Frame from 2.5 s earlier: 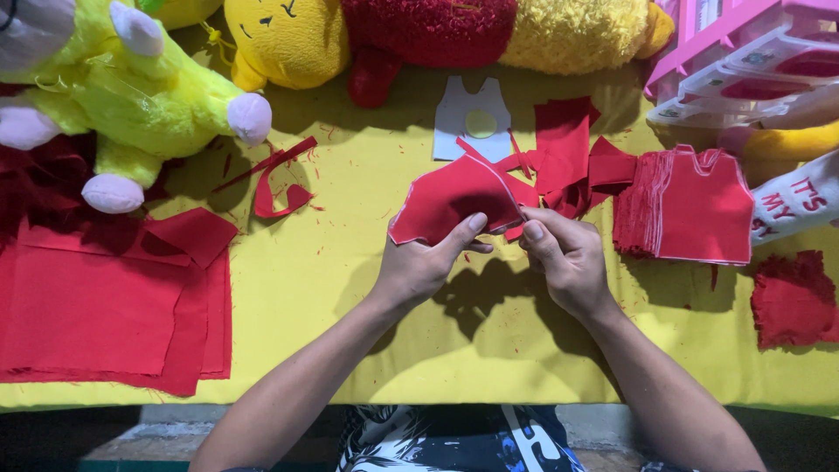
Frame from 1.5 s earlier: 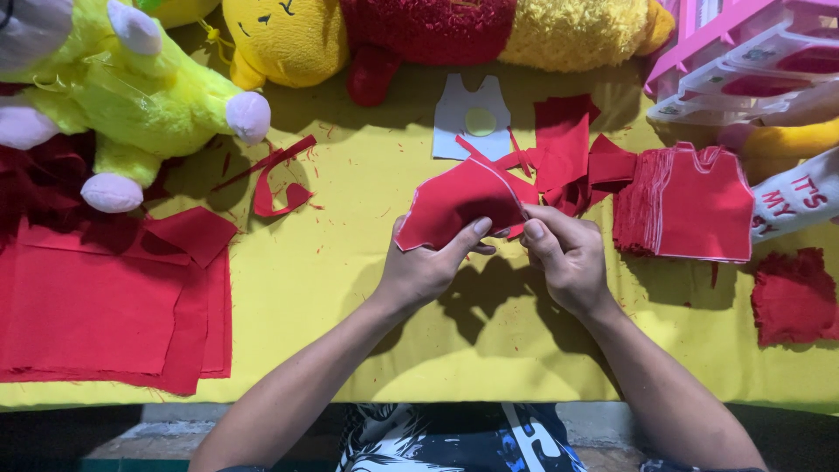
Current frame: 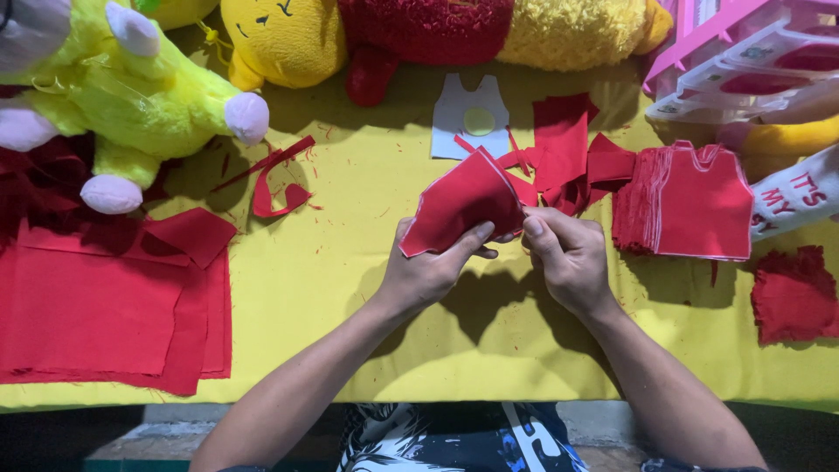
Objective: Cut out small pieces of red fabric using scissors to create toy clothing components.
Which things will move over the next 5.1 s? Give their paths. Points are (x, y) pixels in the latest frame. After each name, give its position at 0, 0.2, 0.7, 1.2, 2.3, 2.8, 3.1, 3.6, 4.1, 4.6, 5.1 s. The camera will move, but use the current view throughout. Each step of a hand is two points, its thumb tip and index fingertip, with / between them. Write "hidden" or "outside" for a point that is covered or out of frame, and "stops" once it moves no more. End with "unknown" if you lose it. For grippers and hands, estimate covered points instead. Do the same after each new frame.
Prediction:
red vest-shaped fabric piece with white outline: (463, 203) (462, 203) (467, 205) (463, 205) (473, 211) (476, 212) (479, 214) (480, 248) (476, 268) stops
small dark thread snips: (530, 218) (531, 217) (532, 218) (533, 217) (557, 219) (574, 216) (562, 222) (550, 246) (543, 254) (537, 246) (534, 251)
left hand: (495, 225)/(495, 213) (494, 224)/(493, 211) (500, 233)/(497, 216) (491, 228)/(491, 216) (503, 233)/(504, 220) (504, 238)/(506, 224) (502, 244)/(504, 227) (487, 271)/(498, 246) (496, 278)/(500, 263) (495, 247)/(503, 237) (492, 249)/(503, 242)
right hand: (532, 217)/(513, 230) (535, 216)/(512, 222) (534, 217)/(511, 220) (535, 216)/(515, 228) (537, 215)/(530, 210) (545, 206)/(540, 204) (535, 219)/(531, 215) (516, 255)/(516, 253) (504, 257)/(504, 255) (521, 257)/(503, 232) (514, 256)/(502, 236)

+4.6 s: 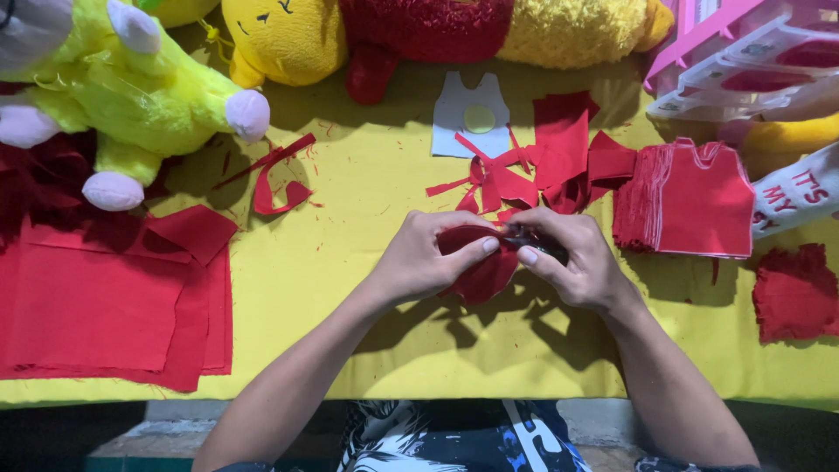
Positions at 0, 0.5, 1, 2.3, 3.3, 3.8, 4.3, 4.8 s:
left hand: (494, 244)/(502, 233) (492, 245)/(502, 238) (489, 249)/(500, 240) (493, 246)/(503, 241) (499, 256)/(508, 254) (494, 250)/(506, 245) stops

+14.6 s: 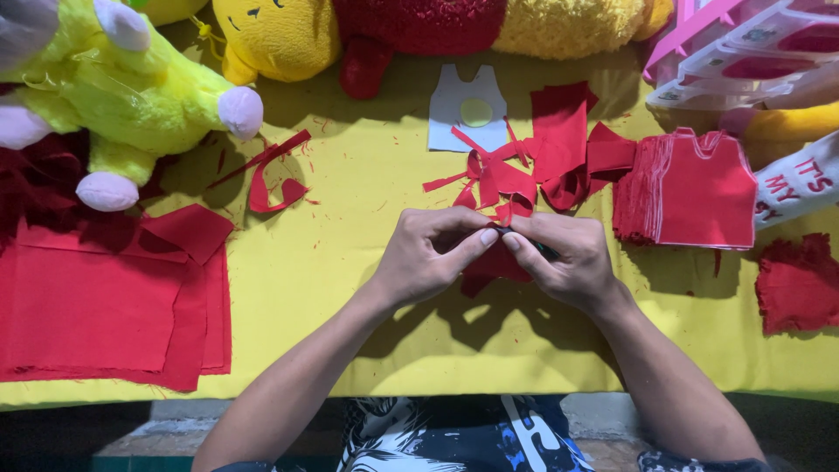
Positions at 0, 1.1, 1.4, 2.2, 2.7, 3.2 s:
red vest-shaped fabric piece with white outline: (492, 264) (496, 264) (498, 263) (468, 276) (444, 285) (443, 286)
left hand: (490, 234)/(497, 234) (488, 238)/(500, 237) (490, 236)/(502, 233) (484, 233)/(490, 223) (477, 248)/(490, 245) (477, 251)/(491, 247)
right hand: (508, 232)/(494, 223) (509, 235)/(496, 219) (514, 238)/(506, 213) (506, 249)/(498, 234) stops

